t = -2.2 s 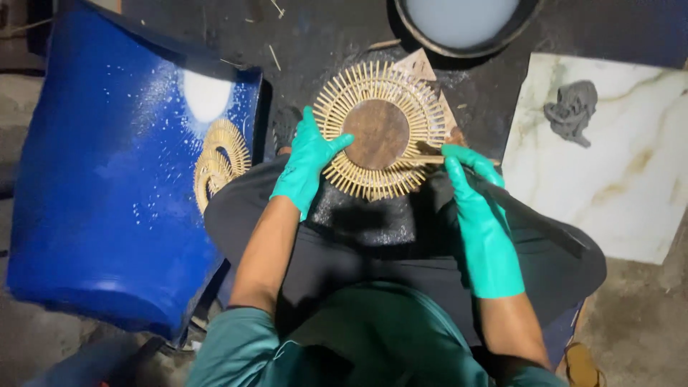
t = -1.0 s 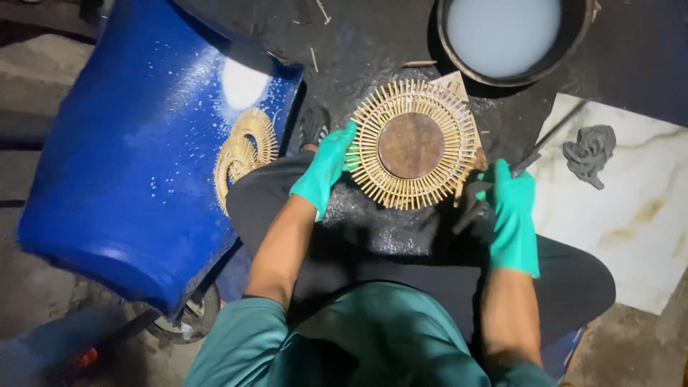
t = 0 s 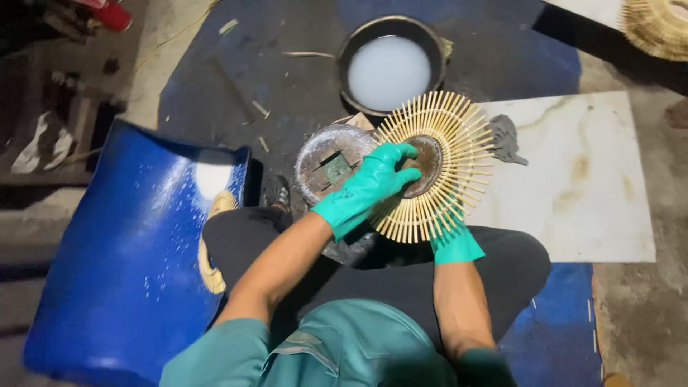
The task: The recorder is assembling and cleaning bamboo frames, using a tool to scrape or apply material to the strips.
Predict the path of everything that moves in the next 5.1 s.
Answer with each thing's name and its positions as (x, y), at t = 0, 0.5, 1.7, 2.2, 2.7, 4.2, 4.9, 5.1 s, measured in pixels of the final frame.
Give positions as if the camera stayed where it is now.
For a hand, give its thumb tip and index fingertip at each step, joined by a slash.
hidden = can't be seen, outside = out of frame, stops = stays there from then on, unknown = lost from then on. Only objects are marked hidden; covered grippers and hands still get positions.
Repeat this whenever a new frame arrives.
round bamboo spoke frame with wooden center disc: (428, 167) (340, 158) (333, 156) stops
long dark metal blade: (447, 147) (486, 155) (401, 221) stops
left hand: (414, 175)/(412, 153) (346, 159)/(347, 148) (347, 179)/(354, 139) (345, 178)/(343, 135) (347, 179)/(349, 139) (351, 171)/(348, 137) stops
right hand: (434, 159)/(422, 147) (477, 167)/(463, 153) (394, 204)/(398, 192) (395, 201)/(400, 189) (393, 202)/(398, 189) (394, 204)/(399, 192) (397, 198)/(402, 186) (397, 198)/(403, 185)

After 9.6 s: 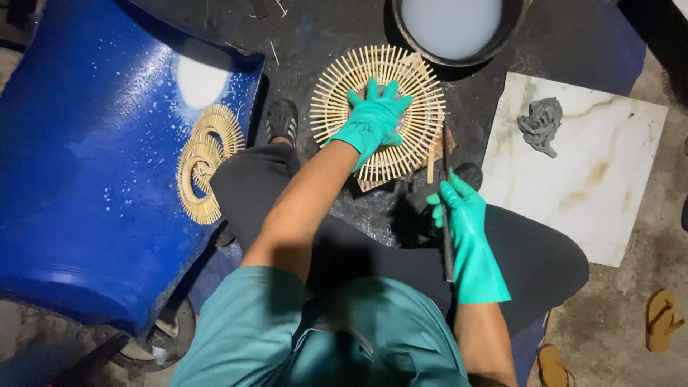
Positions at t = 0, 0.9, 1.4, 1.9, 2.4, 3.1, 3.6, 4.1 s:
left hand: (396, 146)/(409, 104) (393, 146)/(409, 93) (400, 141)/(411, 99) (399, 143)/(412, 98) (390, 148)/(408, 96) (392, 147)/(406, 91) (398, 140)/(391, 80) (397, 141)/(392, 80)

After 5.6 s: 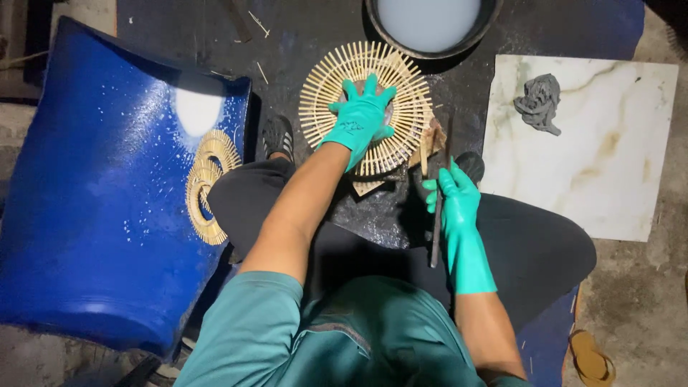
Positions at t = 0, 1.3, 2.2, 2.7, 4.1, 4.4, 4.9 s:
long dark metal blade: (442, 190) (440, 192) (444, 196) (439, 200) (410, 216) (415, 226) (415, 226)
left hand: (388, 137)/(395, 91) (388, 138)/(396, 88) (391, 140)/(399, 93) (389, 142)/(391, 88) (384, 150)/(400, 98) (383, 153)/(400, 101) (389, 151)/(402, 99)
right hand: (441, 174)/(443, 161) (440, 174)/(441, 162) (442, 175)/(445, 162) (440, 177)/(440, 167) (404, 214)/(412, 194) (425, 168)/(432, 156) (427, 137)/(425, 141)

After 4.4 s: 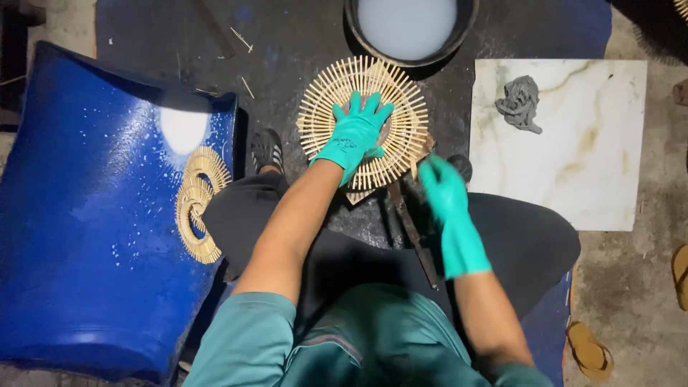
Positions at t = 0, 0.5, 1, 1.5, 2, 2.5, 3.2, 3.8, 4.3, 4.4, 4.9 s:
right hand: (420, 170)/(426, 158) (421, 140)/(419, 143) (423, 132)/(420, 130) (423, 131)/(417, 135) (422, 130)/(418, 132) (421, 133)/(416, 134) (417, 135)/(413, 139) (419, 135)/(414, 136) stops

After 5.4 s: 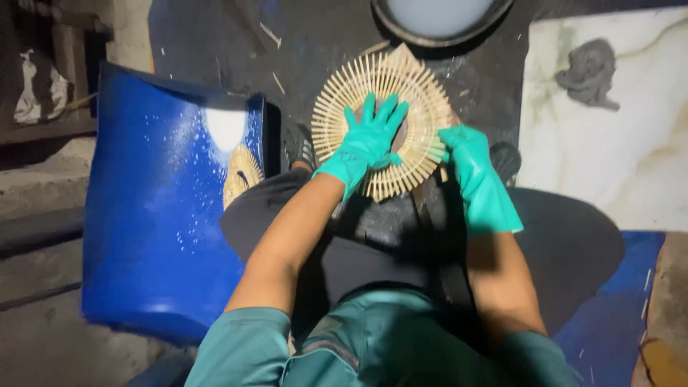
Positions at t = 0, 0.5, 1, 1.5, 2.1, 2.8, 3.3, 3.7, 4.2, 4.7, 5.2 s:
round bamboo spoke frame with wooden center disc: (382, 125) (383, 129) (383, 124) (385, 124) (384, 118) (380, 126) (385, 113) (388, 117) (392, 123) (399, 123) (412, 124)
long dark metal blade: (432, 243) (432, 243) (432, 243) (432, 243) (432, 243) (432, 243) (467, 235) (462, 218) (466, 214) (476, 219) (422, 168)
left hand: (397, 164)/(405, 103) (396, 168)/(406, 108) (395, 165)/(408, 106) (398, 165)/(410, 106) (397, 162)/(409, 102) (402, 161)/(402, 103) (398, 149)/(361, 103) (397, 155)/(371, 107) (396, 156)/(377, 107) (387, 138)/(352, 115) (369, 141)/(366, 133)
right hand: (445, 129)/(440, 132) (445, 130)/(442, 130) (446, 126)/(444, 128) (445, 121)/(443, 123) (450, 124)/(448, 126) (443, 140)/(443, 143) (464, 207)/(466, 187) (474, 186)/(477, 167) (477, 181)/(480, 162) (506, 185)/(502, 175) (443, 135)/(458, 120)

